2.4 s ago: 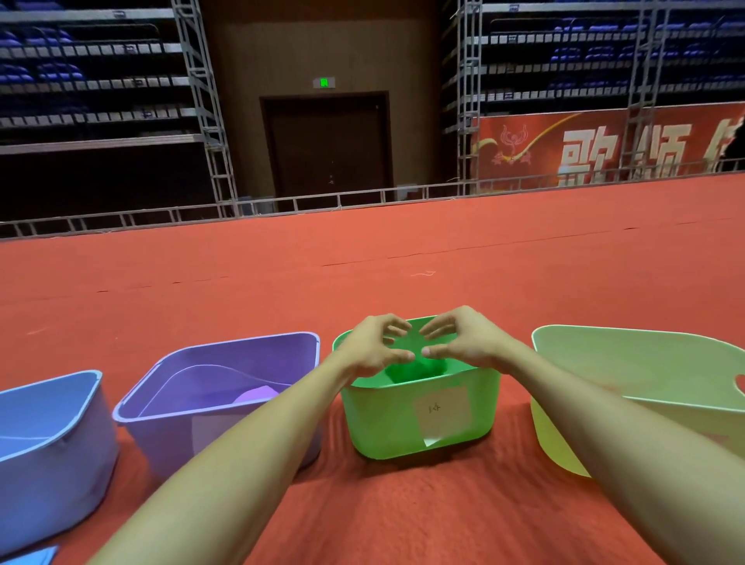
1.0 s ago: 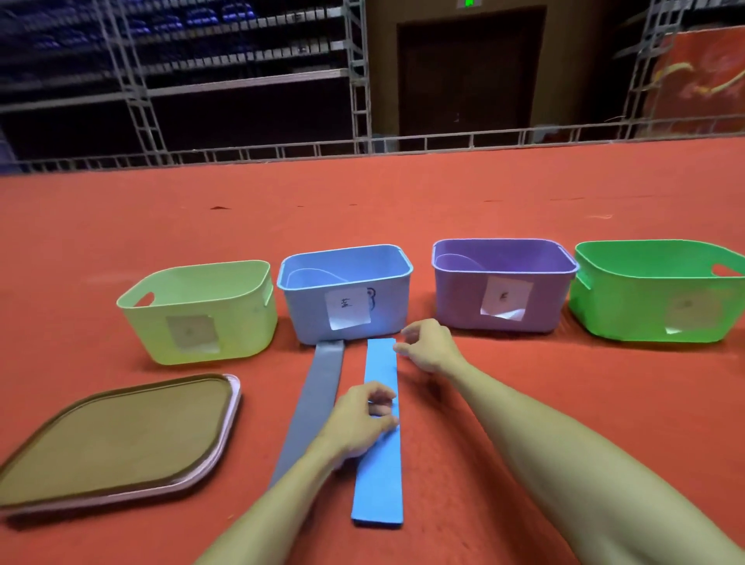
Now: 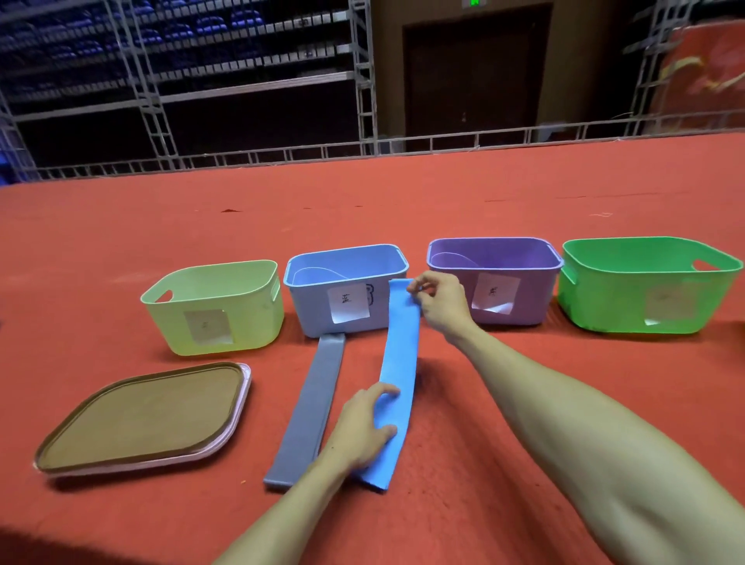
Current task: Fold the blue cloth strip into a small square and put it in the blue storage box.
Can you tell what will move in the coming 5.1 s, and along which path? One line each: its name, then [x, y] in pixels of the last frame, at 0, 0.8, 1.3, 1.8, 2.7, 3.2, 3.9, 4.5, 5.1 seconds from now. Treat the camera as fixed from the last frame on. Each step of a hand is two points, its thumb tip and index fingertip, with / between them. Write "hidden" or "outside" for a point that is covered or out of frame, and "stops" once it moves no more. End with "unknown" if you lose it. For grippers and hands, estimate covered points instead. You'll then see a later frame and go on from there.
blue cloth strip: [397, 382] [522, 446] [509, 468] [496, 472] [501, 465] [503, 469] [505, 470] [504, 477] [501, 478]
left hand: [394, 425]/[403, 388] [528, 536]/[522, 473] [517, 526]/[511, 483] [481, 361]/[479, 349] [485, 360]/[486, 371] [488, 365]/[489, 362] [500, 373]/[502, 370] [496, 378]/[496, 380] [494, 378]/[494, 373]
right hand: [425, 298]/[410, 295] [524, 343]/[518, 339] [499, 374]/[496, 370] [496, 371]/[492, 365] [509, 370]/[496, 367] [507, 369]/[501, 372] [496, 372]/[494, 367] [499, 381]/[495, 376] [503, 381]/[497, 383]

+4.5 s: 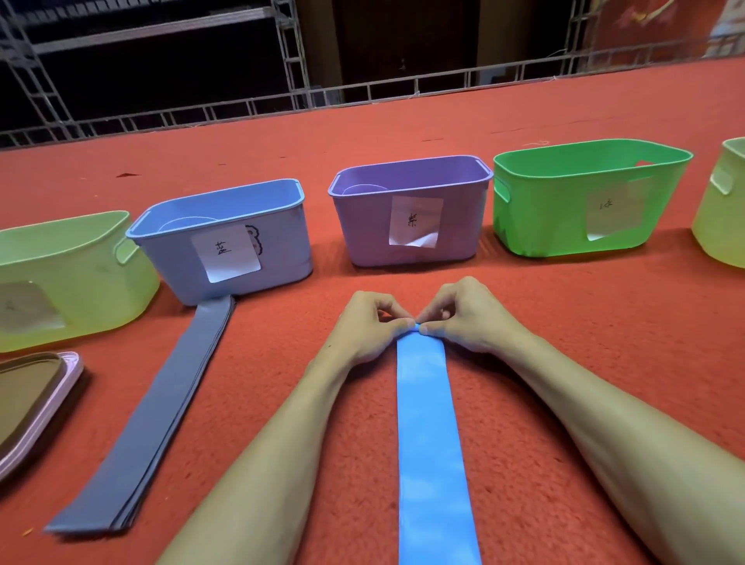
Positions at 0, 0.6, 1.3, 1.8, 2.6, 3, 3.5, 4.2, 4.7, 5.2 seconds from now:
blue cloth strip: [430, 443] [427, 445] [427, 436] [426, 425] [424, 411] [425, 395] [422, 382] [415, 361] [415, 352] [420, 345]
left hand: [415, 324]/[414, 326] [413, 325]/[414, 319] [407, 323]/[414, 314] [417, 306]/[414, 300] [415, 317]/[411, 300] [416, 297]/[416, 295] [419, 313]/[418, 294] [416, 301]/[417, 296] [418, 313]/[414, 291] [418, 297]/[417, 284]
right hand: [419, 328]/[413, 322] [423, 327]/[415, 329] [416, 314]/[413, 319] [424, 318]/[419, 305] [418, 298]/[412, 297] [421, 309]/[421, 289] [425, 295]/[422, 275] [427, 325]/[428, 295] [428, 295]/[423, 279] [425, 318]/[424, 292]

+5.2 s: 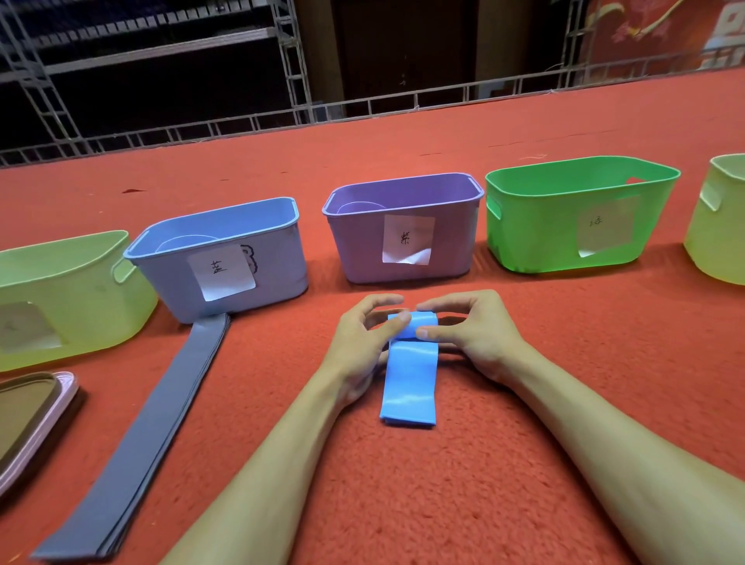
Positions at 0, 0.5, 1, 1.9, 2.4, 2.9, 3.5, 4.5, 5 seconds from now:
blue cloth strip: [411, 365] [411, 362] [413, 358] [412, 334] [414, 330] [415, 328] [417, 330] [211, 185] [217, 209]
left hand: [409, 316]/[408, 303] [408, 325]/[405, 308] [412, 327]/[408, 307] [414, 347]/[408, 312] [406, 315]/[411, 310] [415, 346]/[407, 312] [418, 352]/[409, 320] [208, 210]/[201, 180] [214, 227]/[213, 209]
right hand: [416, 337]/[415, 310] [418, 318]/[416, 294] [416, 341]/[414, 312] [419, 324]/[412, 309] [421, 338]/[419, 301] [423, 325]/[414, 303] [424, 356]/[422, 316] [224, 207]/[224, 172] [225, 225]/[229, 208]

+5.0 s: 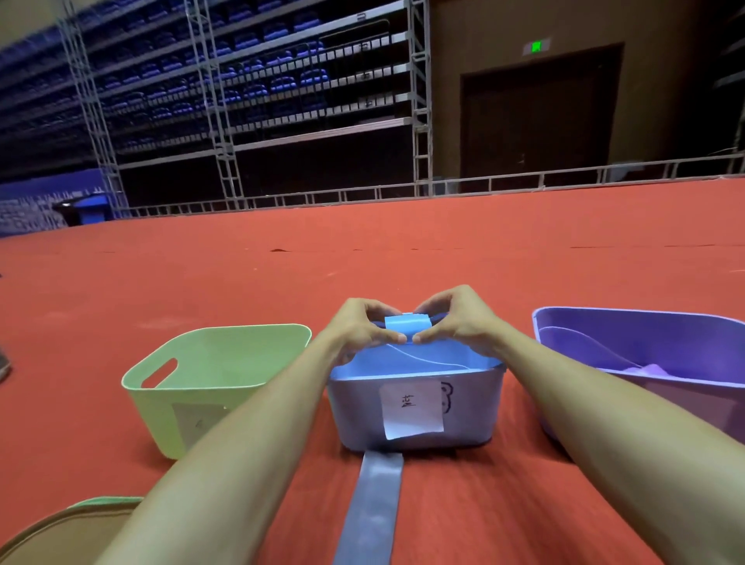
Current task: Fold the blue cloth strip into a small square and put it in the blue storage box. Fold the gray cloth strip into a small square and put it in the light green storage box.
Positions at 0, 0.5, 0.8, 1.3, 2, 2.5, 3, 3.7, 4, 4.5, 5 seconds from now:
gray cloth strip: [372, 513] [372, 513] [372, 513] outside [387, 563] [396, 516] outside outside outside outside outside
left hand: [403, 346]/[402, 323] [410, 347]/[398, 323] [399, 396]/[387, 360] outside outside outside outside outside outside outside outside
right hand: [415, 346]/[418, 324] [408, 343]/[421, 328] [410, 380]/[425, 369] [395, 506]/[416, 487] [377, 463]/[396, 467] [450, 451]/[479, 448] [677, 481]/[666, 466] outside outside outside outside

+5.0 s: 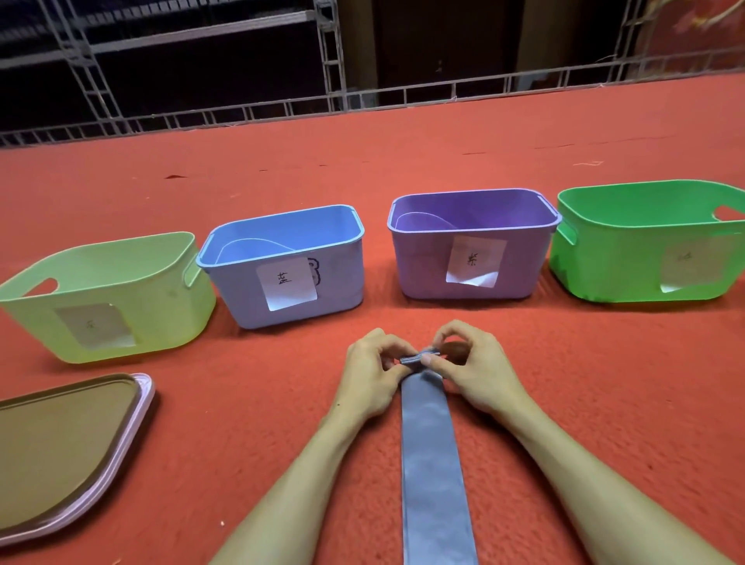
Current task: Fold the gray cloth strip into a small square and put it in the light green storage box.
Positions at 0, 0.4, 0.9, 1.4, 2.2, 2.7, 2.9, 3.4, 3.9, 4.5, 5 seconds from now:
gray cloth strip: [432, 460] [434, 473] [431, 463] [429, 452] [432, 473] [434, 495] [432, 497] [435, 503] [436, 514] [437, 528] [437, 529]
left hand: [410, 367]/[421, 356] [408, 370]/[420, 366] [416, 356]/[421, 358] [421, 370]/[429, 368] [423, 384]/[424, 376] [412, 398]/[423, 382] [409, 400]/[419, 387] [415, 394]/[423, 384] [422, 406]/[425, 388] [425, 414]/[425, 400] [424, 432]/[425, 405]
right hand: [422, 359]/[432, 349] [424, 366]/[425, 364] [426, 380]/[422, 373] [427, 382]/[421, 376] [425, 381]/[411, 372] [429, 401]/[417, 380] [426, 406]/[422, 381] [431, 406]/[424, 404] [425, 413]/[418, 394] [429, 419]/[420, 390] [435, 441]/[431, 403]

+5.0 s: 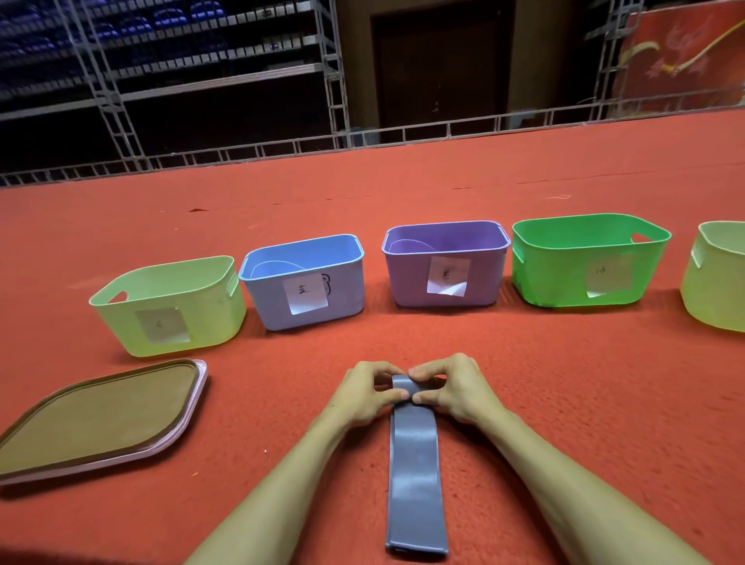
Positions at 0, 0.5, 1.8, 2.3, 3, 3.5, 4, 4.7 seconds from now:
gray cloth strip: [414, 461] [413, 450] [412, 427] [410, 431] [412, 440] [412, 442] [416, 446] [418, 460]
left hand: [406, 394]/[407, 377] [403, 392]/[408, 370] [400, 389]/[398, 363] [406, 380]/[399, 363] [402, 411]/[405, 380] [406, 404]/[404, 382] [417, 435]/[412, 402] [415, 456]/[411, 423]
right hand: [414, 400]/[412, 375] [406, 378]/[401, 374] [405, 377]/[404, 359] [406, 399]/[409, 369] [414, 401]/[407, 382] [416, 428]/[414, 391] [419, 419]/[414, 393] [426, 471]/[426, 435]

